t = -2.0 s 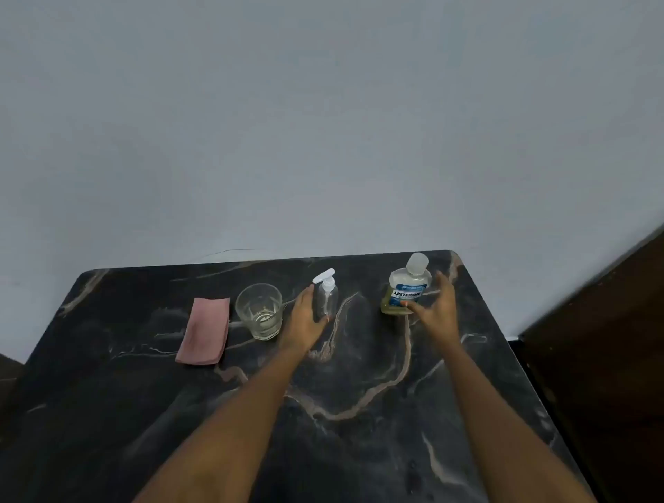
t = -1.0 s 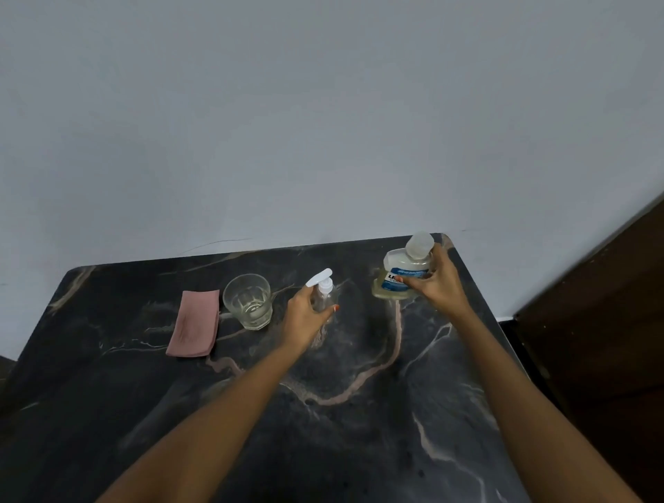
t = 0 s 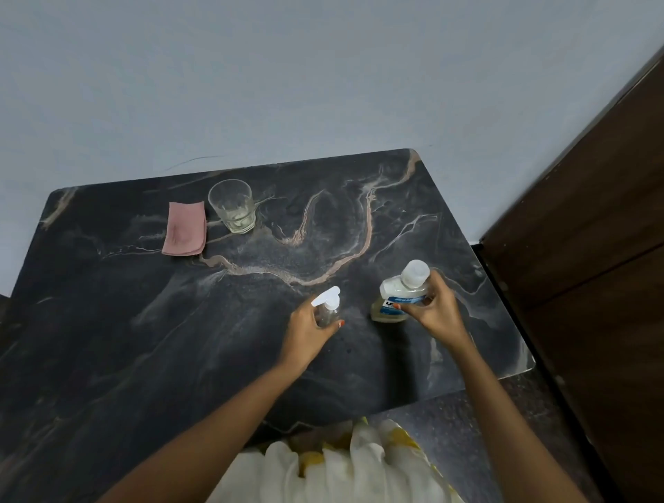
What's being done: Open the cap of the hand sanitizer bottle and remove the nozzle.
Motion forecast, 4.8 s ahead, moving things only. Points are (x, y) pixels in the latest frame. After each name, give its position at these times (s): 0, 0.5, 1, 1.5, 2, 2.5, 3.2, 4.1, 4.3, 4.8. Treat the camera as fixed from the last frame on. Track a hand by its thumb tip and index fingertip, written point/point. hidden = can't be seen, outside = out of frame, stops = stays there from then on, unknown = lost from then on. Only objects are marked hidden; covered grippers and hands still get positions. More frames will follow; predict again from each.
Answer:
translucent white bottle cap: (415, 274) (410, 279) (410, 279) (411, 279) (411, 280) (412, 278) (414, 278) (454, 283) (463, 309) (451, 321)
left hand: (343, 323)/(330, 300) (346, 324)/(330, 295) (335, 321)/(315, 274) (410, 308)/(403, 268) (406, 300)/(403, 281) (408, 301)/(402, 281) stops
right hand: (397, 306)/(410, 274) (394, 311)/(406, 276) (394, 314)/(408, 262) (396, 284)/(400, 264) (404, 284)/(401, 263) (399, 282)/(401, 262) (407, 285)/(401, 266) (451, 293)/(462, 278) (453, 319)/(461, 295) (443, 331)/(455, 314)

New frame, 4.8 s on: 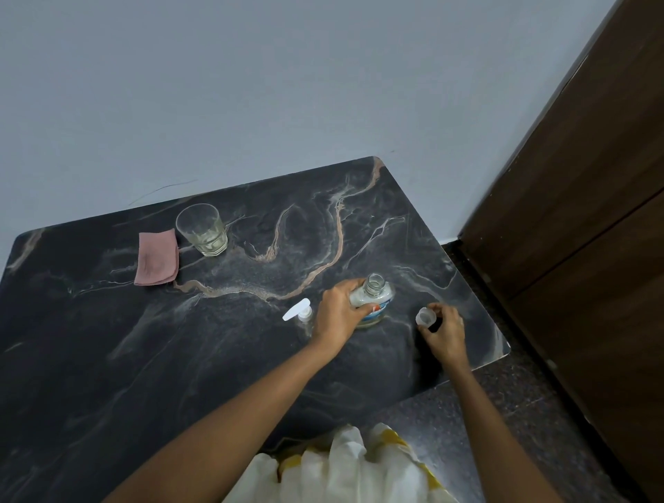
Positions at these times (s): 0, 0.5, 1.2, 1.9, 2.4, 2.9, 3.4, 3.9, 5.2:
white pump nozzle: (300, 310) (300, 310) (302, 311) (304, 311) (307, 310) (304, 307) (299, 308) (303, 310) (320, 281)
left hand: (376, 307)/(367, 280) (374, 305)/(361, 267) (296, 341)/(295, 296) (309, 330)/(309, 302) (303, 328)/(305, 304) (303, 327)/(307, 303) (305, 327)/(306, 309) (306, 328)/(306, 301) (316, 331)/(308, 304)
right hand: (419, 328)/(429, 309) (398, 290)/(408, 268) (302, 328)/(312, 301) (305, 319)/(300, 307) (298, 320)/(307, 303) (291, 319)/(302, 301) (295, 318)/(304, 301) (296, 317)/(305, 300) (320, 290)/(323, 275)

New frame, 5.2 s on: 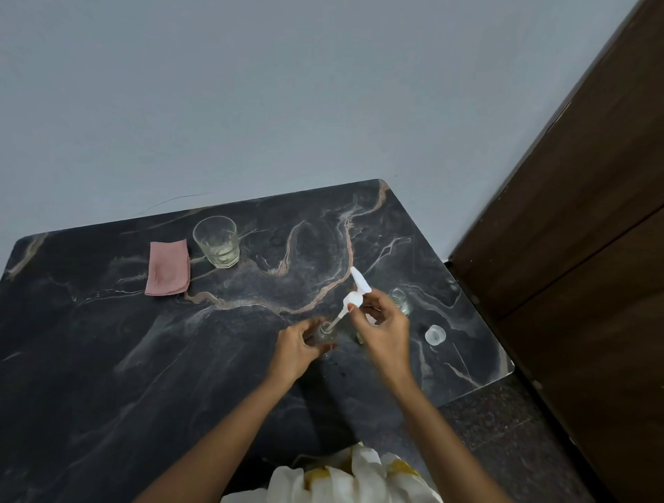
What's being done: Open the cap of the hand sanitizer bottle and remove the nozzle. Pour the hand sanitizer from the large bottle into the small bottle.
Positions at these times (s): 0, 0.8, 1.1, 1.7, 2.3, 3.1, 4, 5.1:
large Listerine bottle: (392, 309) (392, 309) (392, 309) (392, 309) (387, 318) (383, 319) (398, 270) (406, 250)
small clear bottle: (322, 337) (322, 337) (323, 338) (323, 337) (323, 337) (325, 337) (341, 301) (341, 296)
white pump nozzle: (355, 296) (470, 332) (458, 347) (451, 349) stops
left hand: (336, 346)/(326, 318) (332, 349)/(326, 319) (331, 348)/(326, 318) (332, 348)/(325, 319) (332, 348)/(326, 319) (333, 347)/(326, 317) (358, 300)/(346, 270) (361, 294)/(341, 260)
right hand: (348, 305)/(353, 290) (473, 332)/(492, 323) (459, 346)/(472, 339) (454, 348)/(465, 348) (385, 331)/(398, 290) (371, 334)/(383, 303) (382, 284)/(390, 252) (393, 260)/(390, 233)

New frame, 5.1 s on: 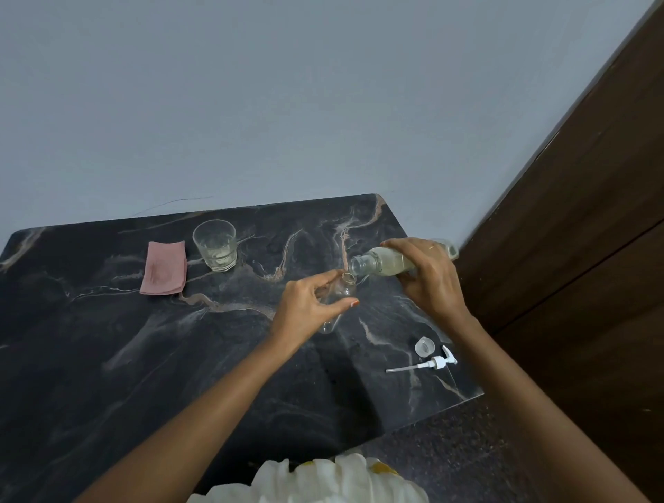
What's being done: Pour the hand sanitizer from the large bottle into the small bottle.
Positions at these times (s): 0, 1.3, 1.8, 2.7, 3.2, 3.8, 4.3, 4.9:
large Listerine bottle: (400, 259) (407, 251) (411, 249) (416, 246) (418, 245) (420, 242) stops
small clear bottle: (336, 302) (339, 299) (341, 298) (344, 298) stops
left hand: (356, 300)/(338, 267) (359, 296)/(340, 264) (360, 296)/(342, 263) (366, 297)/(347, 264) (364, 297)/(346, 264) (366, 295)/(346, 264) stops
right hand: (388, 269)/(386, 243) (401, 262)/(393, 236) (405, 259)/(397, 235) (411, 259)/(402, 232) (411, 257)/(402, 231) (415, 255)/(405, 228) (417, 253)/(407, 228) (420, 250)/(407, 225)

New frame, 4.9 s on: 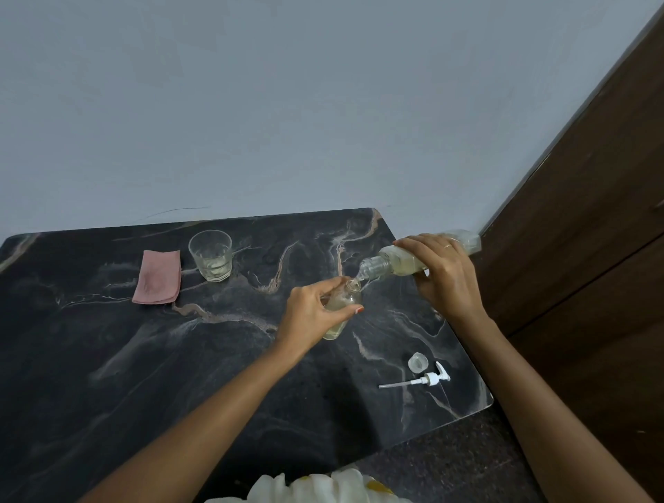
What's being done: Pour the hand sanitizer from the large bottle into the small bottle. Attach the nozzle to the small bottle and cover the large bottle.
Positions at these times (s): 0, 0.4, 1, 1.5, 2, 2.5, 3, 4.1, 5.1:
large Listerine bottle: (417, 254) (418, 254) (419, 254) (416, 258) (406, 273) (391, 312) (385, 331) stops
small clear bottle: (340, 308) (340, 309) (341, 309) (341, 309) (343, 311) (341, 329) (322, 356) stops
white pump nozzle: (432, 379) (432, 379) (432, 379) (432, 379) (432, 379) (432, 379) (432, 379) (432, 376) (442, 350)
left hand: (362, 307)/(345, 276) (359, 307)/(343, 276) (362, 308)/(348, 277) (362, 308)/(348, 276) (363, 310)/(351, 278) (356, 334)/(350, 305) (337, 364)/(329, 339) (331, 367)/(324, 342) (331, 368)/(324, 344)
right hand: (413, 266)/(401, 241) (415, 264)/(403, 240) (418, 266)/(404, 240) (412, 271)/(401, 244) (401, 286)/(393, 259) (377, 326)/(392, 295) (375, 347)/(388, 316) (441, 362)/(443, 366) (441, 344)/(439, 357)

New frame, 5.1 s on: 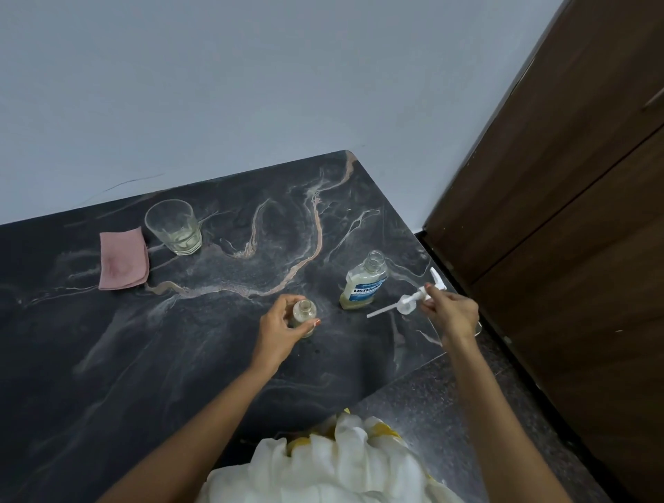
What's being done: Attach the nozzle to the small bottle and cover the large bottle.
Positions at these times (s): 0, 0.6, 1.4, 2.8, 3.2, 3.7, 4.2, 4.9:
white pump nozzle: (425, 291) (330, 261) (299, 301) stops
left hand: (317, 324)/(306, 302) (320, 324)/(305, 305) (315, 320)/(304, 297) (311, 324)/(303, 302) (314, 325)/(303, 303) (311, 322)/(302, 305) (311, 327)/(303, 295) (321, 278)/(312, 241)
right hand: (425, 284)/(424, 297) (331, 263)/(340, 259) (302, 307)/(309, 292) (294, 316)/(307, 295) (305, 314)/(302, 300) (299, 312)/(304, 299) (299, 314)/(306, 296) (347, 289)/(351, 282)

